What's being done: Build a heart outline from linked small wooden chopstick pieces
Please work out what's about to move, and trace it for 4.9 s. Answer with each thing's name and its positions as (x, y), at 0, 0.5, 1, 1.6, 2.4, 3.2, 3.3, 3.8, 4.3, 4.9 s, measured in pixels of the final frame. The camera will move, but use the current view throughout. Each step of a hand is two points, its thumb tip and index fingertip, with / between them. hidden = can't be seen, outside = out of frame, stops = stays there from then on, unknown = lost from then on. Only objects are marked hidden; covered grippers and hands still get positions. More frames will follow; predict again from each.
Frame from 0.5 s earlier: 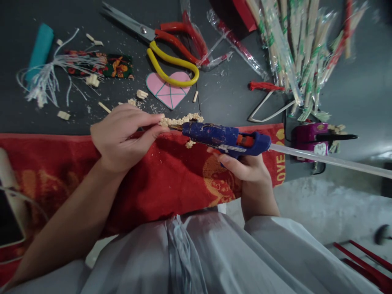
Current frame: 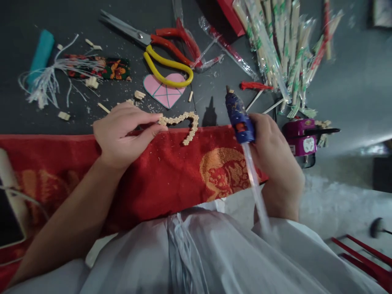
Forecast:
blue hot glue gun: (239, 119) (227, 121) stops
small cluster of wooden chopstick pieces: (163, 121) (165, 124) (166, 124) (166, 124) (160, 121) (167, 131) (167, 131) (165, 128) (159, 116) (141, 99)
left hand: (167, 125)/(163, 119) (169, 129)/(166, 123) (169, 130)/(166, 124) (168, 129)/(166, 125) (165, 124)/(158, 117) (173, 137)/(168, 128) (171, 135)/(168, 128) (174, 136)/(167, 127) (164, 117)/(162, 122) (148, 101)/(139, 95)
right hand: (236, 137)/(237, 122) (191, 130)/(183, 131) (172, 123)/(168, 129) (173, 124)/(166, 129) (178, 122)/(169, 123) (173, 131)/(169, 131) (174, 130)/(171, 133) (174, 131)/(170, 134) (166, 125)/(161, 104) (225, 87)/(221, 91)

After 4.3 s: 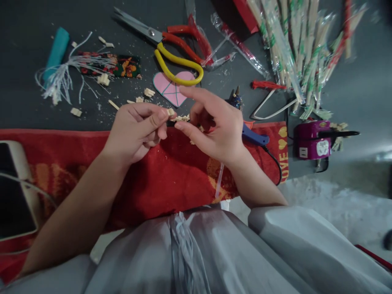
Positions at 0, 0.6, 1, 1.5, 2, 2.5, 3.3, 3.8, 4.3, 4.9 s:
small cluster of wooden chopstick pieces: (170, 113) (152, 95) (167, 115) (174, 125) (164, 113) (167, 116) stops
curved chain of wooden chopstick pieces: (185, 118) (185, 118) (185, 118) (185, 118) (185, 118) (194, 111) stops
left hand: (177, 114)/(172, 120) (158, 98)/(150, 92) (168, 119)/(166, 109) (175, 130)/(178, 120) (166, 115)/(164, 109) (168, 116)/(166, 114) (163, 117)/(167, 114) (167, 117)/(168, 116) (168, 118)/(168, 116) (167, 121)/(166, 116)
right hand: (175, 123)/(171, 101) (237, 84)/(232, 88) (196, 107)/(193, 112) (181, 120)/(180, 127) (196, 120)/(191, 126) (184, 133)/(176, 126) (188, 137)/(172, 124) stops

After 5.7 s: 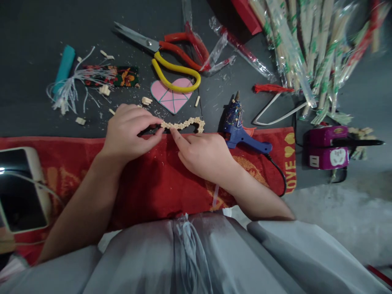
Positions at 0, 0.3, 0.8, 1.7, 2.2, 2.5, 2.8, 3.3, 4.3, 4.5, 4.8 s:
left hand: (162, 126)/(163, 125) (161, 125)/(162, 125) (164, 127)/(162, 127) (164, 126)/(162, 126) (162, 125)/(159, 123) (161, 125)/(158, 124) (147, 127)/(154, 129) (145, 132)/(161, 132) (144, 130)/(161, 131) (143, 130)/(162, 132) (148, 127)/(158, 125)
right hand: (182, 145)/(170, 128) (182, 145)/(170, 128) (182, 145)/(170, 129) (182, 144)/(171, 129) (182, 144)/(171, 128) (182, 144)/(170, 130) (182, 154)/(173, 152) (185, 154)/(177, 153) (186, 153)/(179, 153) (186, 154)/(179, 153) (186, 147)/(185, 152)

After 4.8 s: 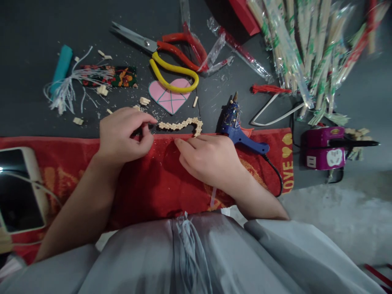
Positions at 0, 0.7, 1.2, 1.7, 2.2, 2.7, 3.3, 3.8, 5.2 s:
left hand: (146, 127)/(156, 125) (157, 129)/(158, 123) (158, 129)/(158, 125) (158, 130)/(158, 130) (163, 138)/(164, 137) (162, 138)/(162, 137) (162, 138)/(170, 138) (164, 137)/(171, 133) (154, 130)/(161, 130)
right hand: (184, 147)/(183, 152) (176, 154)/(184, 162) (184, 147)/(189, 156) (194, 141)/(190, 141) (189, 145)/(184, 136) (190, 145)/(188, 142) (189, 144)/(178, 131) (190, 144)/(183, 133) (199, 139)/(193, 130)

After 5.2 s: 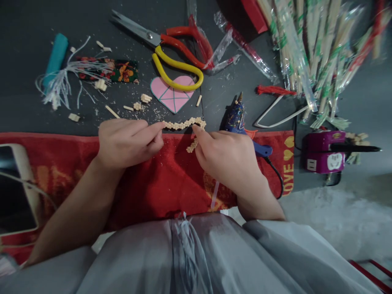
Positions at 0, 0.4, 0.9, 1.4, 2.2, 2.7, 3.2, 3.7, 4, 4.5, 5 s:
curved chain of wooden chopstick pieces: (190, 122) (190, 122) (190, 122) (173, 127) (170, 128) (176, 128) stops
left hand: (155, 129)/(162, 129) (154, 132)/(159, 133) (157, 128)/(160, 117) (159, 126)/(160, 120) (161, 127)/(163, 124) (161, 127)/(163, 121) (165, 127)/(167, 120) (164, 128)/(166, 119) (167, 127)/(164, 122) (166, 127)/(165, 122) (164, 129)/(165, 123)
right hand: (202, 140)/(195, 130) (202, 139)/(194, 125) (199, 134)/(192, 124) (176, 127)/(175, 124) (173, 122)/(172, 133) (172, 123)/(174, 129) (173, 124)/(174, 127) (172, 124)/(173, 127) (171, 124)/(172, 127) (169, 123)/(173, 129) (168, 125)/(171, 127)

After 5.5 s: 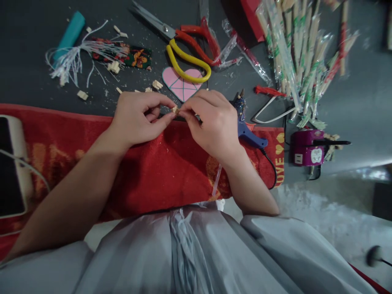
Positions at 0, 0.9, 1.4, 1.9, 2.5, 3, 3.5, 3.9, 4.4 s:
small cluster of wooden chopstick pieces: (175, 109) (171, 113) (172, 114) (173, 117) (172, 117) (172, 117) (174, 120) (173, 117) (172, 122)
curved chain of wooden chopstick pieces: (189, 113) (195, 111) (197, 111) (195, 115) (197, 111) (197, 111) (185, 118) (191, 119) (191, 124)
left hand: (173, 114)/(174, 110) (166, 117)/(168, 113) (168, 118)/(170, 113) (171, 121)/(173, 113) (169, 120)/(172, 115) (168, 120)/(170, 117) (172, 122)/(173, 116) (172, 122)/(170, 110) (171, 125)/(169, 116)
right hand: (182, 106)/(179, 117) (250, 95)/(240, 90) (203, 113)/(193, 103) (198, 109)/(192, 116) (211, 96)/(200, 101) (233, 89)/(224, 88) (184, 119)/(179, 120) (187, 119)/(183, 121) (189, 119)/(181, 118)

